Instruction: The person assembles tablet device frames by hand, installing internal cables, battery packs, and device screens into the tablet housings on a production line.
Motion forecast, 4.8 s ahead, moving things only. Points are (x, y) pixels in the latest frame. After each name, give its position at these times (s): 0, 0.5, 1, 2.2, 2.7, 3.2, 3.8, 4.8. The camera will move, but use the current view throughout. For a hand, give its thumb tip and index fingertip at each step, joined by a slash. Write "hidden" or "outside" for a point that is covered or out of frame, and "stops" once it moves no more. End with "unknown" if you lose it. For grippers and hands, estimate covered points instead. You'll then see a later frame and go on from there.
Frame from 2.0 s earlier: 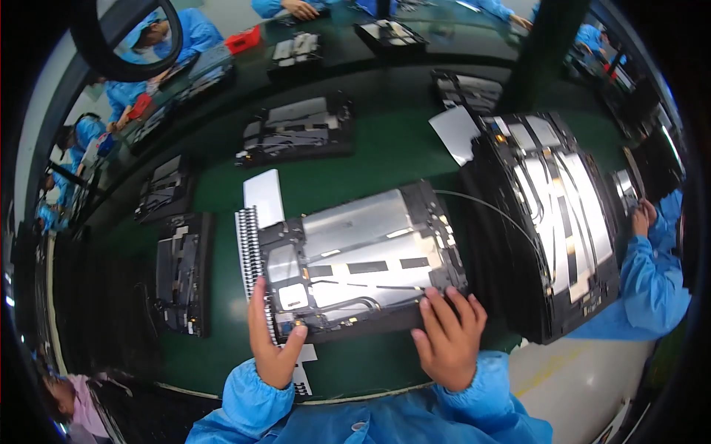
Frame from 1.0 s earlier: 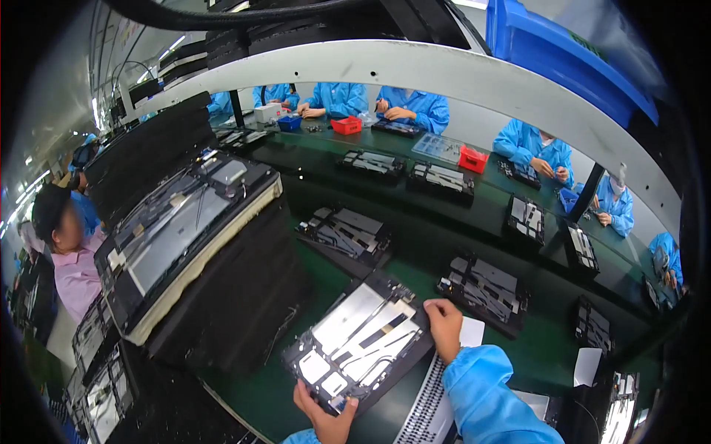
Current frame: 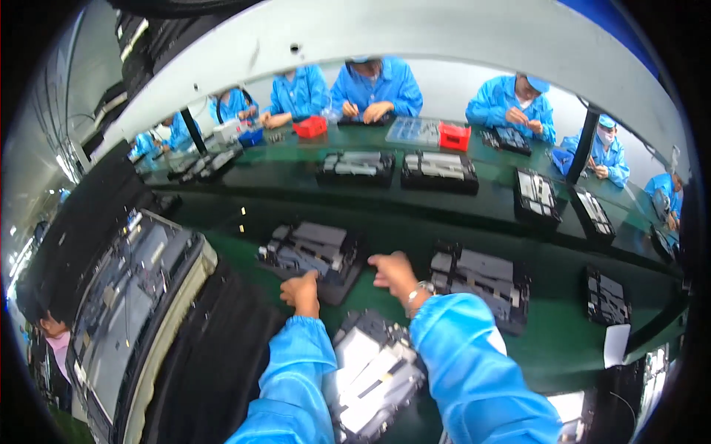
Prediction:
black tablet frame with silver backplate: (310, 253) (316, 241) (577, 336) hidden hidden hidden hidden hidden
black tablet frame with silver backplate: (480, 283) (480, 283) (480, 283) (413, 280) (462, 270) (528, 429) (563, 424) (563, 424)
left hand: (315, 273)/(287, 284) (316, 248)/(311, 251) (372, 235)/(379, 241) (384, 275)/(352, 260) (422, 278)/(381, 250) outside/(465, 430) (458, 406)/(453, 377) outside
right hand: (363, 261)/(371, 269) (344, 244)/(368, 240) (614, 402)/(625, 381) (523, 329)/(532, 318) (514, 288)/(529, 273) (574, 443)/(592, 420) (462, 361)/(466, 357) outside

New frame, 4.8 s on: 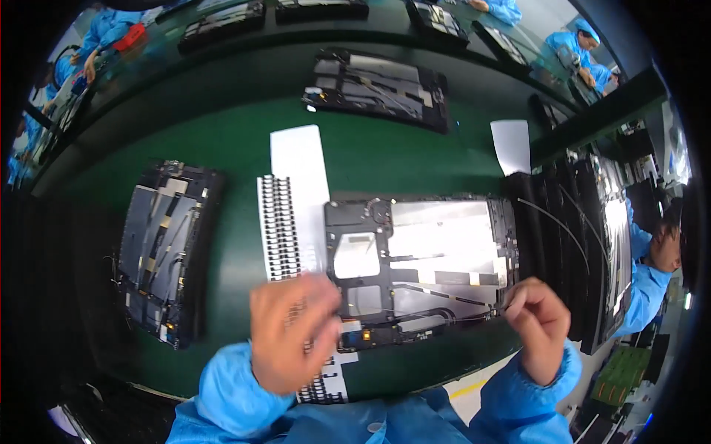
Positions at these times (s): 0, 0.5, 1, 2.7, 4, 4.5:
black tablet frame with silver backplate: (420, 269) (412, 260) (411, 261) (422, 253) stops
left hand: (334, 320)/(333, 291) (380, 359)/(395, 347) (391, 363)/(407, 347) (313, 357)/(321, 341) (448, 353)/(463, 341) (459, 346)/(466, 330)
right hand: (506, 312)/(506, 310) (435, 343)/(443, 338) (431, 343)/(439, 338) (334, 382)/(342, 383) (490, 320)/(494, 315) (490, 325)/(496, 313)

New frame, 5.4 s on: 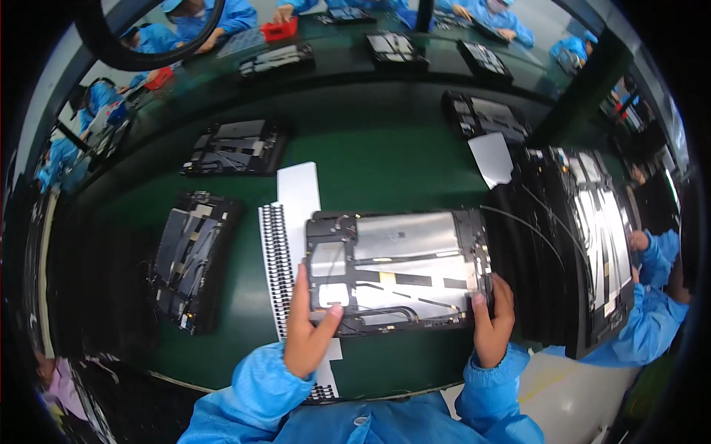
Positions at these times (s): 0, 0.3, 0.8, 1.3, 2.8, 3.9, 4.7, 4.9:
black tablet frame with silver backplate: (398, 270) (345, 264) (197, 264) (186, 259) stops
black tablet frame with silver backplate: (233, 148) (233, 148) (233, 148) (222, 152) (432, 264) (432, 264) (403, 271) (403, 273)
left hand: (334, 305)/(306, 266) (300, 345)/(240, 294) (213, 323)/(177, 325) (164, 210)/(140, 179) (301, 237)/(287, 216) (306, 237)/(292, 216) (369, 351)/(377, 342) (370, 353)/(378, 345)
right hand: (475, 298)/(489, 277) (482, 274)/(493, 231) (230, 207)/(231, 187) (266, 129)/(273, 136) (304, 202)/(307, 200) (285, 203)/(289, 199) (416, 350)/(424, 349) (426, 352)/(434, 351)

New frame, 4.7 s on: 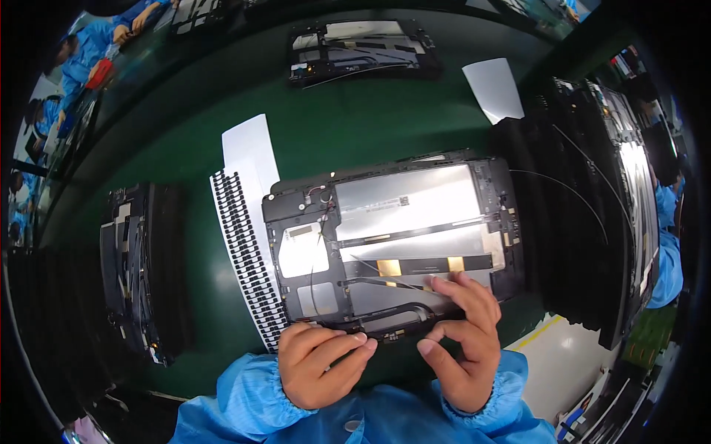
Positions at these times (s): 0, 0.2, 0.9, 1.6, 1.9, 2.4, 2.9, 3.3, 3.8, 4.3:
black tablet frame with silver backplate: (391, 246) (391, 250) (374, 260) (131, 281) (130, 271) (119, 276) stops
black tablet frame with silver backplate: (361, 50) (361, 50) (361, 50) (361, 50) (361, 50) (286, 73) (339, 172) (399, 248) (395, 248) (392, 247)
left hand: (361, 351)/(370, 345) (362, 354)/(371, 348) (313, 337)/(245, 285) (174, 347)/(142, 358) (148, 352)/(134, 353) (251, 119)/(218, 101) (288, 309)/(202, 267) (355, 352)/(299, 324) (359, 349)/(361, 341) (363, 360)/(379, 350)
right hand: (420, 348)/(430, 345) (434, 351)/(444, 347) (501, 319)/(502, 319) (157, 199)/(155, 197) (155, 163)/(154, 163) (354, 77)/(357, 79) (507, 197)/(501, 189) (524, 291)/(523, 290) (415, 344)/(422, 344) (408, 339)/(417, 341)

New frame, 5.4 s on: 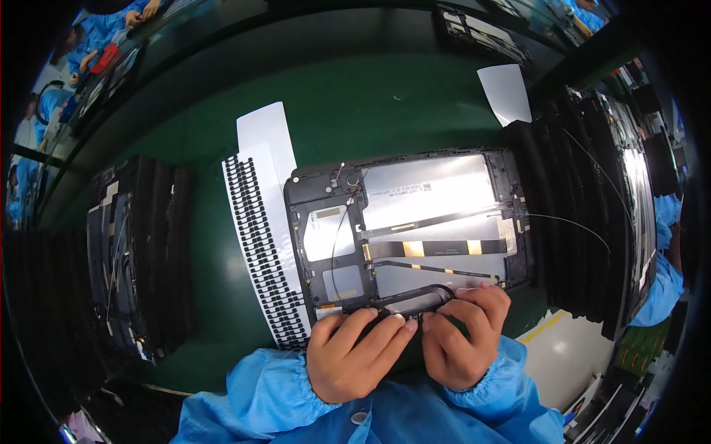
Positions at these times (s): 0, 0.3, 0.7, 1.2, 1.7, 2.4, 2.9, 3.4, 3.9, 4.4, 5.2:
black tablet frame with silver backplate: (407, 235) (405, 230) (415, 229) (415, 229) (400, 238) (397, 240) (401, 238) (402, 239) (405, 240) (411, 233) (115, 278)
left hand: (388, 345)/(405, 327) (383, 339)/(399, 317) (311, 348)/(309, 324) (310, 346)/(310, 321) (427, 357)/(446, 338) (437, 348)/(449, 329) (457, 338)/(464, 315) (455, 339)/(462, 318) (459, 338)/(466, 312) (327, 338)/(274, 286) (154, 362)/(118, 353)
right hand: (429, 326)/(431, 319) (433, 326)/(431, 317) (340, 355)/(341, 349) (326, 355)/(332, 355) (512, 306)/(516, 302) (501, 301)/(505, 298) (500, 309)/(507, 298) (491, 305)/(498, 297) (492, 303)/(498, 297) (523, 274)/(534, 246) (153, 173)/(158, 144)

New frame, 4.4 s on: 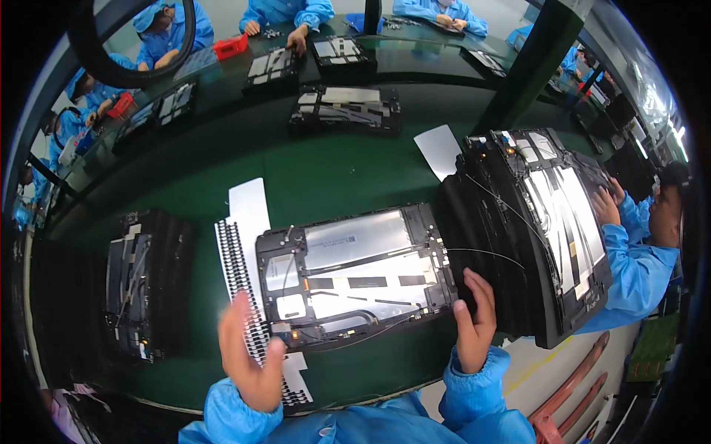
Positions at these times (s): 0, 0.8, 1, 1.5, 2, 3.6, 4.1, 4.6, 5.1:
black tablet frame with silver backplate: (355, 277) (135, 290) (130, 284) stops
black tablet frame with silver backplate: (344, 110) (344, 110) (344, 110) (344, 110) (344, 110) (372, 270) (369, 279) stops
left hand: (279, 343)/(245, 301) (152, 361)/(123, 351) (150, 346)/(125, 339) (261, 279)/(250, 257) (270, 273)/(249, 247) (294, 343)/(259, 295) (305, 355)/(274, 317) (318, 368)/(302, 341) (337, 360)/(349, 341)
right hand: (456, 304)/(466, 279) (171, 223)/(174, 203) (154, 213)/(156, 197) (265, 227)/(269, 226) (249, 226)/(254, 223) (454, 280)/(451, 277) (373, 341)/(378, 337) stops

